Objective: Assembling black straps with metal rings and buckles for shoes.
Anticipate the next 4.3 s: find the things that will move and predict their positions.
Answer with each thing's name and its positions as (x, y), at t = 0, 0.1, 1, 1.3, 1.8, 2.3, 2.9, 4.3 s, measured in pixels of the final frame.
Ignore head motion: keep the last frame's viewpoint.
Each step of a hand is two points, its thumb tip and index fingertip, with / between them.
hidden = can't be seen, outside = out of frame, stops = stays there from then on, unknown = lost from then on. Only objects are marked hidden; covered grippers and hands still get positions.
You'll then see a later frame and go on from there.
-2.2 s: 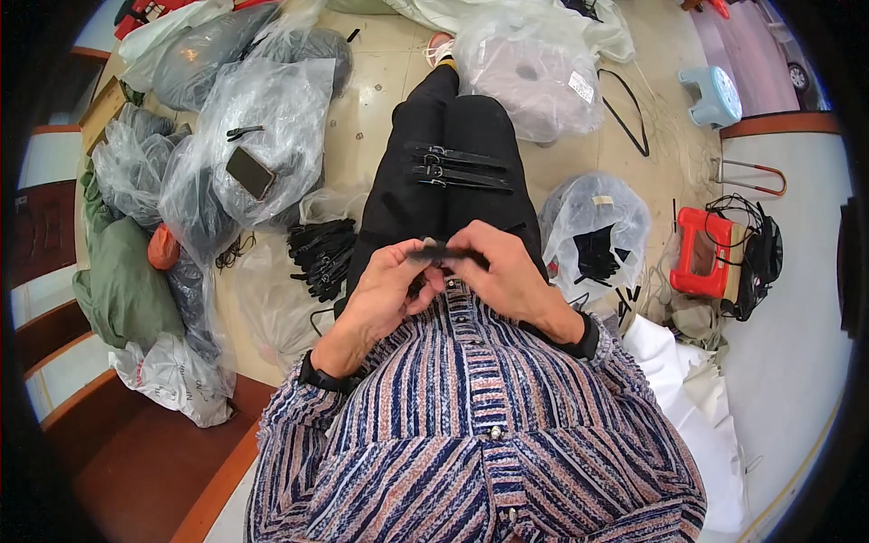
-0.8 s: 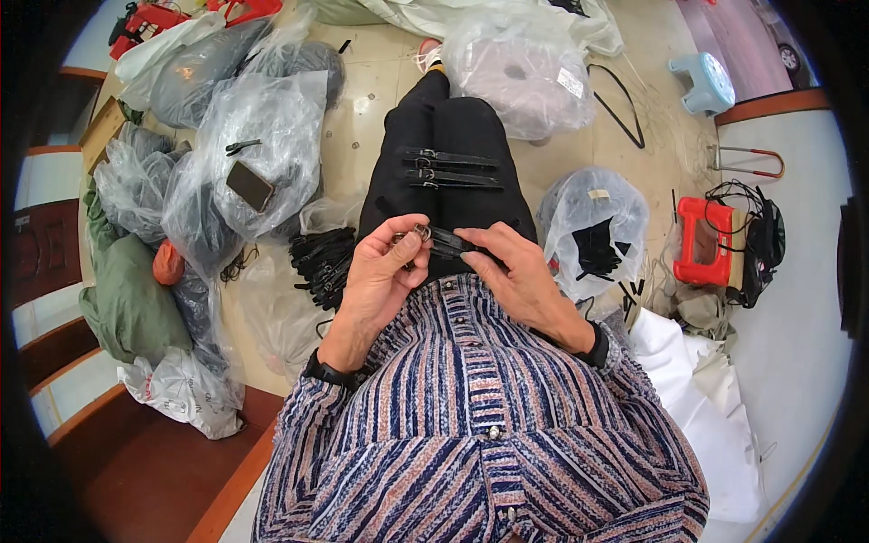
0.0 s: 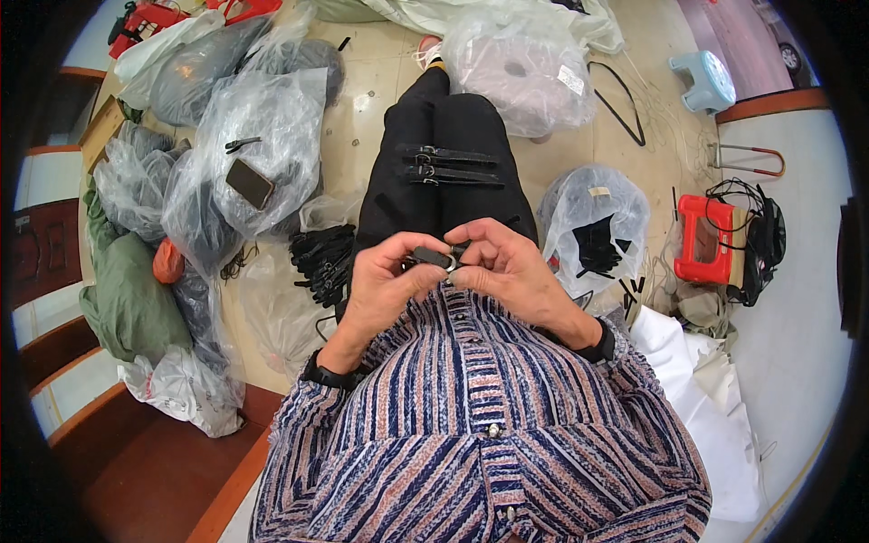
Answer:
black strap with buckle: (437, 258) (436, 262) (440, 313) (443, 317) (441, 318) (440, 296) (442, 307) (457, 271)
small metal ring: (452, 263) (453, 266) (458, 318) (463, 322) hidden hidden hidden hidden
left hand: (440, 268)/(440, 246) (444, 277)/(444, 254) (450, 325)/(453, 303) (455, 330)/(457, 309) (459, 327)/(459, 307) (446, 307)/(451, 286) (456, 320)/(459, 300) (452, 285)/(447, 267)
right hand: (457, 276)/(453, 241) (457, 276)/(452, 248) (468, 321)/(467, 339) (467, 320)/(466, 342) (462, 316)/(468, 341) (464, 305)/(466, 326) (463, 313)/(464, 335) (465, 255)/(471, 292)

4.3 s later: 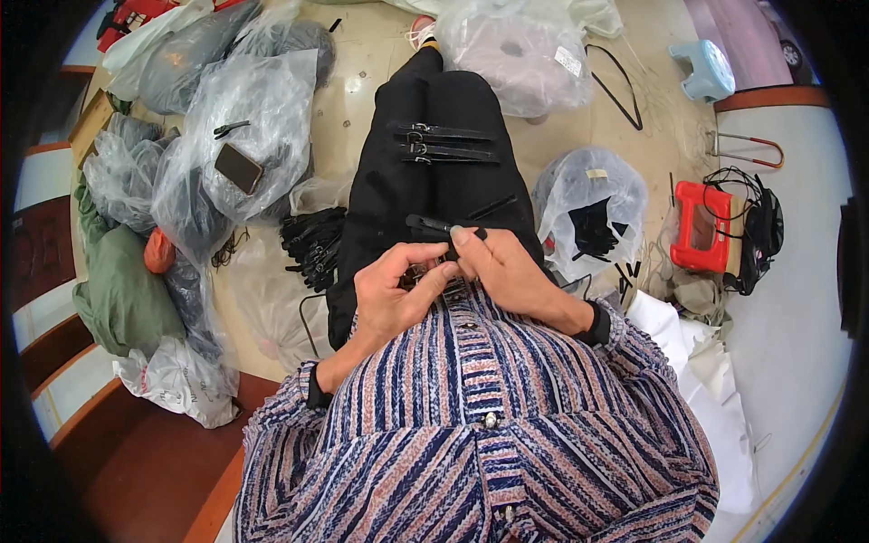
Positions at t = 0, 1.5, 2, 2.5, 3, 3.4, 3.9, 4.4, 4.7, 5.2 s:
black strap with buckle: (452, 252) (447, 260) hidden hidden hidden hidden (441, 243) (454, 199) (421, 208) (415, 205)
left hand: (447, 268)/(442, 249) (436, 260)/(435, 259) (441, 275)/(438, 272) (445, 275)/(444, 264) (441, 257)/(443, 239) (442, 255)/(444, 245) (433, 256)/(442, 227) (400, 221)/(407, 200) (443, 222)/(446, 208) (439, 222)/(437, 211)
right hand: (460, 235)/(467, 274) (447, 243)/(458, 272) (448, 281)/(462, 277) (476, 299)/(476, 282) (451, 265)/(465, 256) (446, 273)/(454, 261) (464, 242)/(472, 233) (479, 202)/(461, 223) (451, 215)/(438, 231) (450, 200)/(436, 203)

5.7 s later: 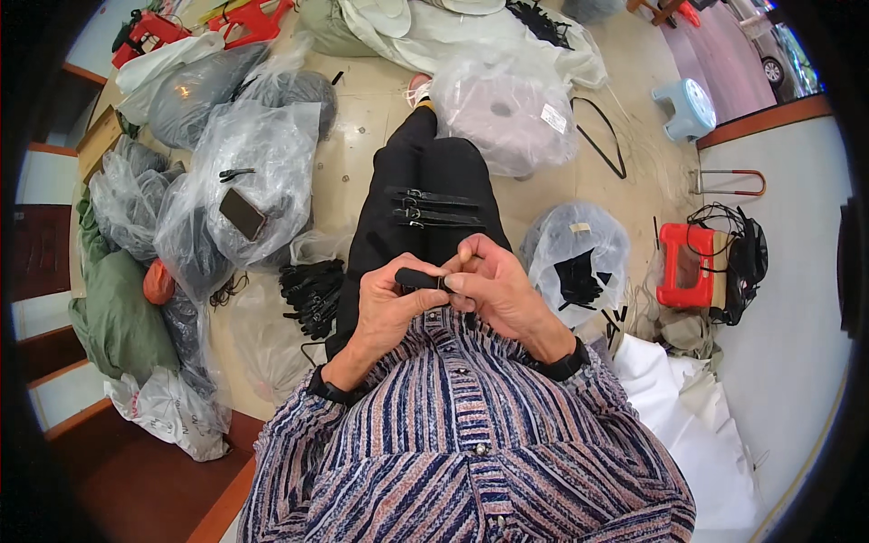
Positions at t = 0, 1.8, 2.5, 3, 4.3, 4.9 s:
black strap with buckle: (424, 280) (437, 291) (439, 298) (432, 229) hidden (439, 223)
black strap with buckle: hidden hidden hidden hidden (410, 241) (431, 254)
small metal ring: hidden hidden hidden hidden (356, 261) (399, 255)
left hand: (442, 294)/(440, 273) (426, 284)/(429, 277) (431, 296)/(425, 293) (397, 225)/(392, 231) (347, 261)/(355, 243) (389, 258)/(394, 240)
right hand: (453, 273)/(457, 267) (447, 293)/(445, 286) (451, 294)/(449, 287) (466, 247)/(472, 234) (408, 216)/(412, 221) (450, 275)/(440, 248)

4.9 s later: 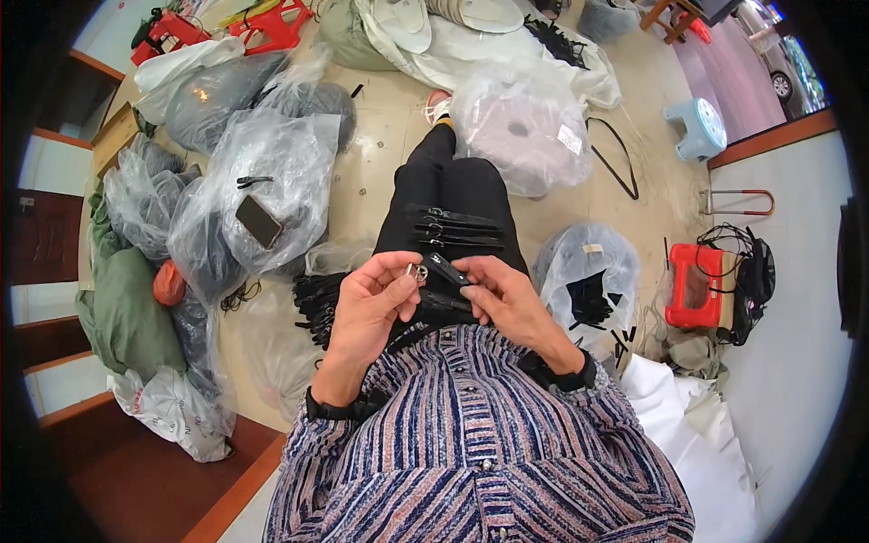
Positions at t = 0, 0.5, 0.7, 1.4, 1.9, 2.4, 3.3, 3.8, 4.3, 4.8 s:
black strap with buckle: (449, 273) (445, 292) (442, 294) (432, 339) (441, 369) (441, 369) (451, 347) (456, 334) stops
small metal ring: (420, 273) (424, 276) (435, 288) (449, 344) (458, 370) hidden hidden hidden hidden hidden
left hand: (410, 276)/(415, 258) (413, 277)/(428, 265) (422, 287)/(433, 273) (442, 354)/(445, 331) (454, 378)/(455, 357) (455, 377)/(455, 359) (452, 349)/(444, 335) (452, 347)/(449, 332) (446, 330)/(452, 319) (444, 331)/(447, 327)
right hand: (468, 293)/(458, 268) (465, 307)/(451, 291) (462, 308)/(449, 293) (458, 347)/(458, 359) (463, 367)/(462, 383) (463, 367)/(465, 385) (440, 343)/(459, 339) (455, 324)/(459, 350) (467, 304)/(481, 345) (454, 323)/(454, 346)

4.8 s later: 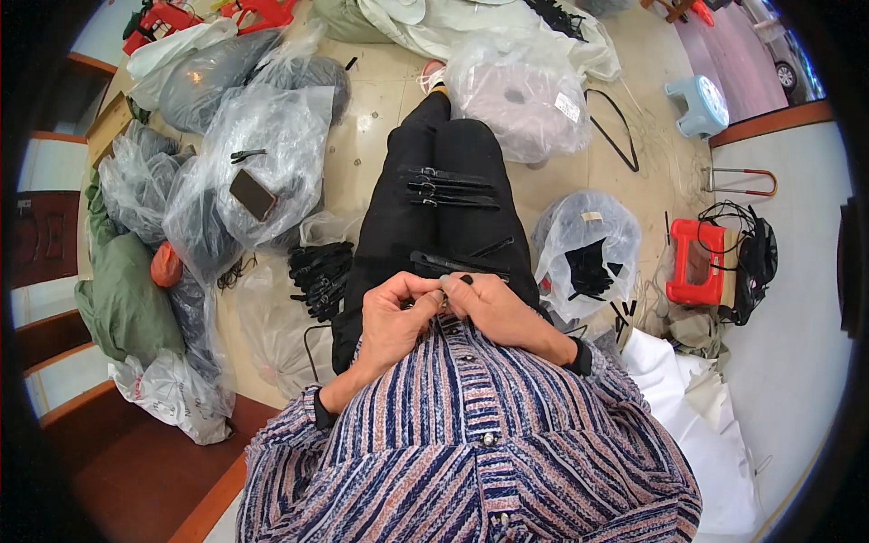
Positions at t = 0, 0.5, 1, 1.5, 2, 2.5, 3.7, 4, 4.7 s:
black strap with buckle: (454, 289) (436, 297) (438, 265) (404, 267) (408, 264) (412, 268) (434, 258) (429, 261) (443, 193)
left hand: (438, 292)/(441, 288) (434, 301)/(442, 287) (396, 277)/(390, 250) (426, 285)/(427, 269) (432, 276)/(426, 259) (433, 280)/(430, 262) (439, 282)/(437, 274) (418, 259)/(420, 272) (408, 192)/(397, 203)
right hand: (447, 282)/(449, 308) (455, 297)/(461, 298) (463, 266)/(457, 285) (438, 276)/(430, 287) (441, 257)/(436, 260) (443, 255)/(435, 263) (442, 263)/(455, 265) (450, 266)/(450, 279) (472, 198)/(486, 196)

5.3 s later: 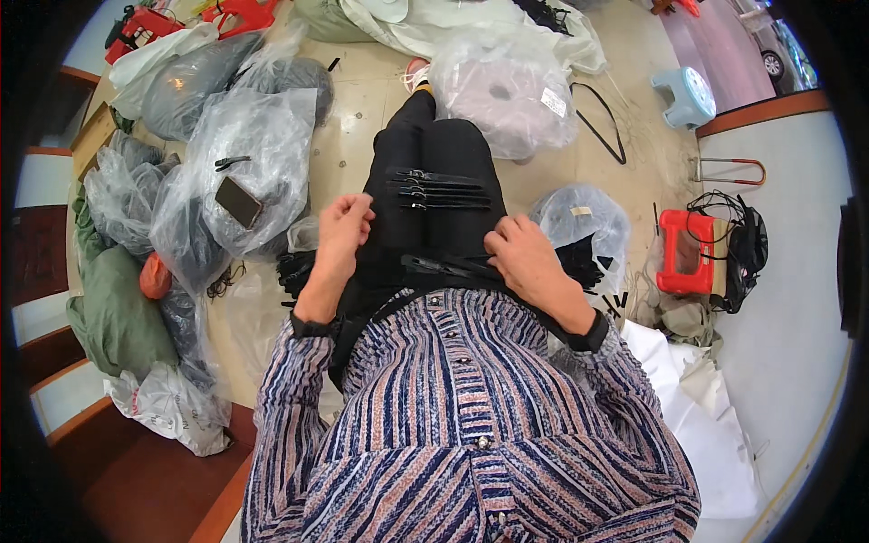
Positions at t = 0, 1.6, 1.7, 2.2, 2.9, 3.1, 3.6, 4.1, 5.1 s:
black strap with buckle: (468, 262) (451, 269) (445, 269) (445, 254) (442, 274) (442, 272) (434, 286) (425, 294) (428, 337)
small metal ring: hidden (423, 269) (420, 265) (434, 275) (418, 260) (422, 258) (430, 278) (439, 298) hidden
left hand: (369, 201)/(370, 205) (413, 268)/(420, 257) (412, 268)/(416, 259) (424, 276)/(427, 271) (410, 261)/(418, 245) (417, 268)/(425, 245) (440, 297)/(446, 276) (429, 305)/(433, 286) (443, 344)/(446, 321)
right hand: (498, 257)/(497, 246) (470, 287)/(462, 267) (467, 288)/(460, 270) (446, 282)/(443, 267) (462, 283)/(451, 273) (461, 281)/(453, 273) (458, 287)/(449, 271) (452, 306)/(448, 310) (451, 337)/(455, 352)

